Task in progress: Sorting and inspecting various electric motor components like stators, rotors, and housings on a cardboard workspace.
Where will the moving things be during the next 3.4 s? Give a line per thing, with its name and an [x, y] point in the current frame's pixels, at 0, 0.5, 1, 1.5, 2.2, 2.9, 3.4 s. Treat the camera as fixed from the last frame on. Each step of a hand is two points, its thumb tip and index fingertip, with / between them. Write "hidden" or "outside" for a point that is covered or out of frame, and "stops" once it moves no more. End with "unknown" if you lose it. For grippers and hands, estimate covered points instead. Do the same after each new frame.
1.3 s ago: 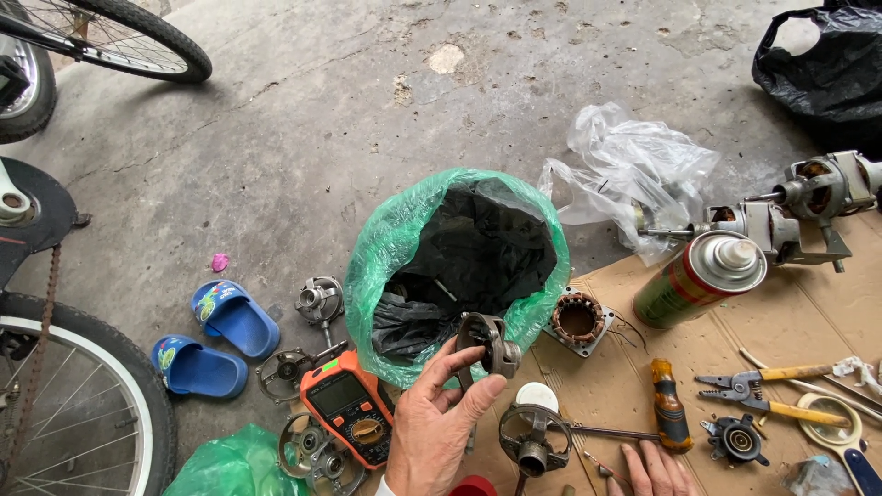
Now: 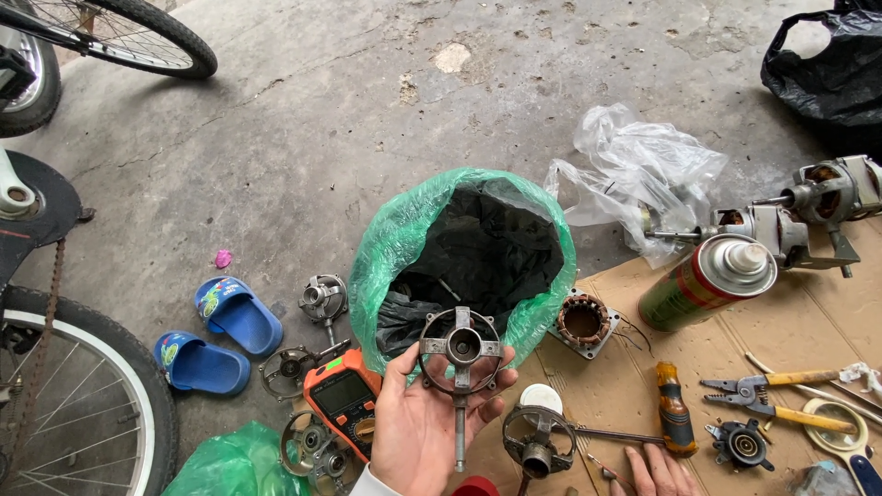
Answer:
green plastic bag with black lining: [463, 270] [463, 270] [463, 270] [463, 270] [454, 279] [446, 285] [454, 282]
left hand: [416, 345]/[441, 373] [418, 345]/[458, 370] [421, 344]/[469, 328] [478, 248]/[471, 246] [417, 304]/[393, 282] [386, 316]/[374, 275] [409, 300]/[391, 264]

